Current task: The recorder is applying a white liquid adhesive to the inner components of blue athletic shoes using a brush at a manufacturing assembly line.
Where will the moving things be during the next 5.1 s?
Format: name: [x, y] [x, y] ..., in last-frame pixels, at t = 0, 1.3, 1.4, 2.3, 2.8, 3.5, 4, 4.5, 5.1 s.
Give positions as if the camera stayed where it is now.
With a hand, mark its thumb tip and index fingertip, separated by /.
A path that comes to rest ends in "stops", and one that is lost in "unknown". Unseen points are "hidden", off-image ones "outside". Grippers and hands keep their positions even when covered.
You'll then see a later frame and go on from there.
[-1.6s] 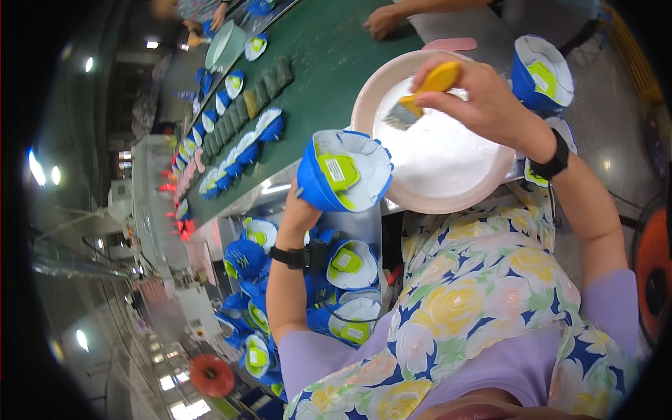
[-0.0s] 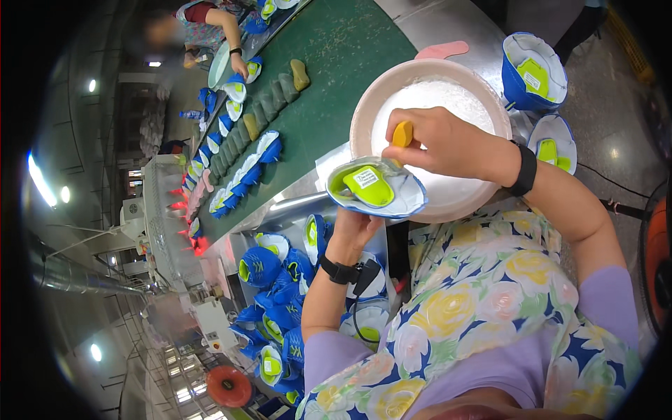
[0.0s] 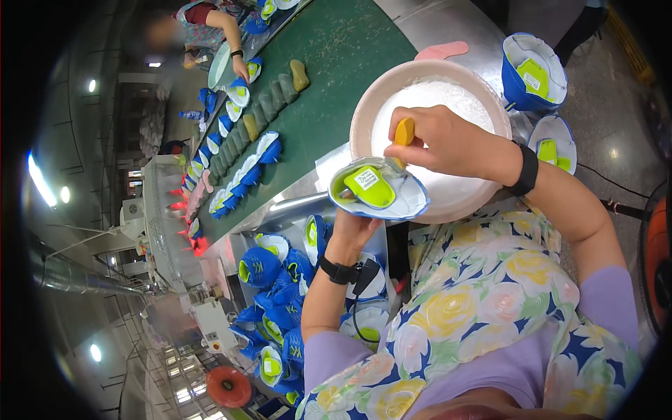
yellow-handled brush: [401, 140] [446, 138] [448, 136] [414, 186] [430, 171] [441, 132] [397, 113] [402, 144] [383, 169]
blue shoe upper with lime tongue: [378, 189] [273, 154] stops
blue shoe upper with lime tongue: hidden [309, 257] [309, 257] [336, 229] [340, 219] [317, 210] [349, 173] [334, 159] [380, 199]
left hand: [353, 183]/[373, 177] [270, 167]/[261, 163] [267, 176]/[267, 171] [332, 222]/[333, 208] [345, 233]/[352, 217] [308, 213]/[306, 198] [311, 175]/[318, 151] [306, 178]/[291, 156] [362, 180]/[389, 174]
right hand: [393, 153]/[400, 138] [447, 130]/[449, 127] [448, 123]/[450, 121] [414, 196]/[417, 183] [427, 179]/[427, 168] [435, 138]/[442, 126] [389, 121]/[394, 102] [393, 134]/[409, 138] [384, 194]/[380, 174]

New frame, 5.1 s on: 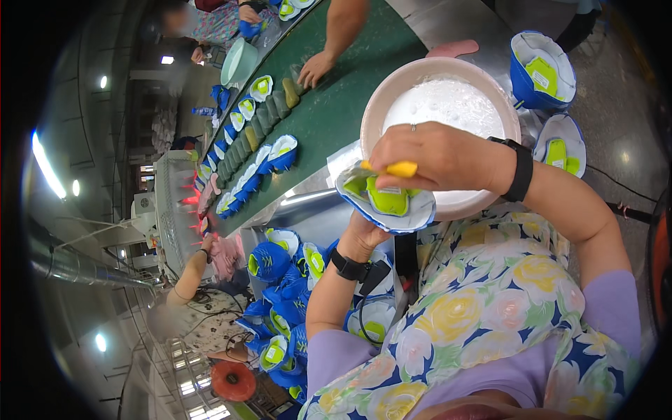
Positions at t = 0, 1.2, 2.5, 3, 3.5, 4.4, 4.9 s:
yellow-handled brush: [386, 168] [469, 115] [441, 115] [445, 94] [416, 63] [389, 114] [422, 95]
blue shoe upper with lime tongue: [386, 198] [306, 138] [303, 129] stops
blue shoe upper with lime tongue: hidden hidden [368, 185] [337, 166] [367, 132] [395, 170] [391, 161]
left hand: [369, 179]/[397, 174] [295, 166]/[288, 163] [360, 192]/[363, 180] [327, 170]/[323, 152] [338, 140]/[343, 125] [381, 145]/[408, 148] [363, 138]/[383, 133]
right hand: [387, 193]/[384, 173] [469, 103]/[472, 100] [432, 118]/[444, 112] [440, 102]/[442, 94] [400, 67]/[419, 60] [392, 125]/[388, 106] [415, 102]/[420, 92]

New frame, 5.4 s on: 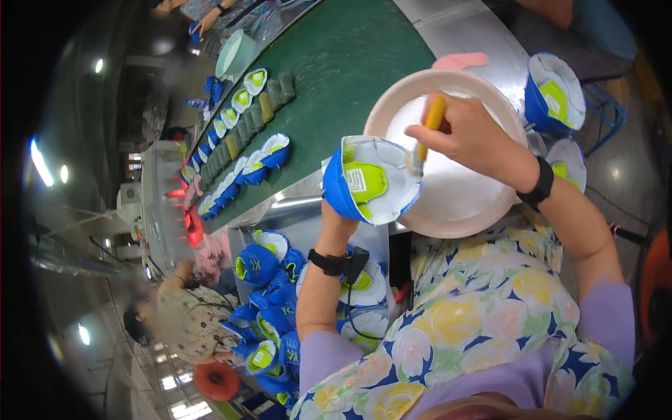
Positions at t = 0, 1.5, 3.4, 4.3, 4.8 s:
yellow-handled brush: [426, 133] [441, 170] [462, 205] [441, 280] [445, 216]
blue shoe upper with lime tongue: [372, 181] hidden [251, 167] stops
blue shoe upper with lime tongue: hidden hidden [360, 224] [385, 254] [382, 242]
left hand: [342, 169]/[350, 151] [292, 218]/[293, 205] [328, 236]/[316, 207] [357, 225]/[391, 215] [342, 226]/[361, 206]
right hand: [412, 139]/[429, 128] [432, 178]/[440, 162] [453, 216]/[464, 190] [434, 292]/[436, 283] [434, 229]/[441, 204]

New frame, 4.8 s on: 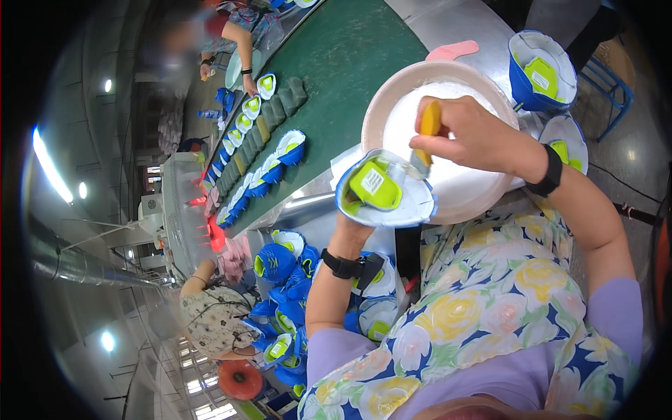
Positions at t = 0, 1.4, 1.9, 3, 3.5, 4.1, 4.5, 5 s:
yellow-handled brush: [426, 136] [478, 135] [460, 163] [417, 110] [419, 115] [410, 135] [399, 142] [390, 147]
blue shoe upper with lime tongue: [385, 190] [292, 137] stops
blue shoe upper with lime tongue: [274, 262] [281, 259] [314, 236] [357, 185] [360, 154] [371, 180] [380, 176] [385, 172]
left hand: [349, 176]/[369, 162] [263, 242]/[246, 246] [331, 224]/[332, 212] [342, 200]/[334, 179] [333, 174]/[327, 152] [346, 168]/[371, 162] [364, 169]/[387, 166] [375, 164]/[396, 167]
right hand: [415, 145]/[423, 128] [476, 124]/[480, 123] [459, 155]/[461, 148] [418, 118]/[416, 104] [406, 112]/[426, 104] [411, 149]/[412, 130] [396, 161]/[402, 142] [391, 165]/[392, 147]

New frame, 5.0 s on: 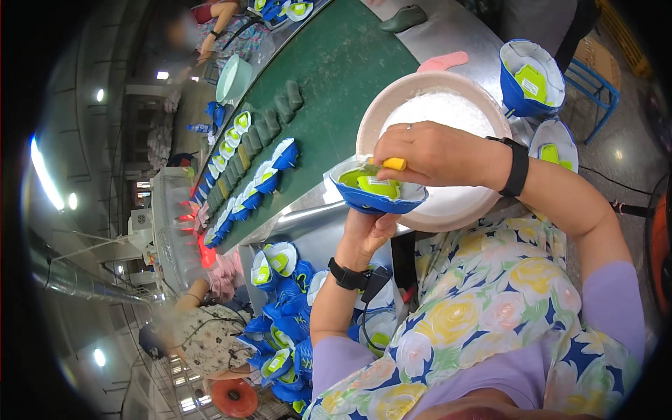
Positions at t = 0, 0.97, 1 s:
yellow-handled brush: [384, 164] [389, 127] [386, 127]
left hand: [368, 181]/[389, 183] [342, 170]/[354, 152] [343, 168]/[355, 149]
right hand: [386, 181]/[386, 163] [389, 140]/[393, 124] [383, 142]/[387, 126]

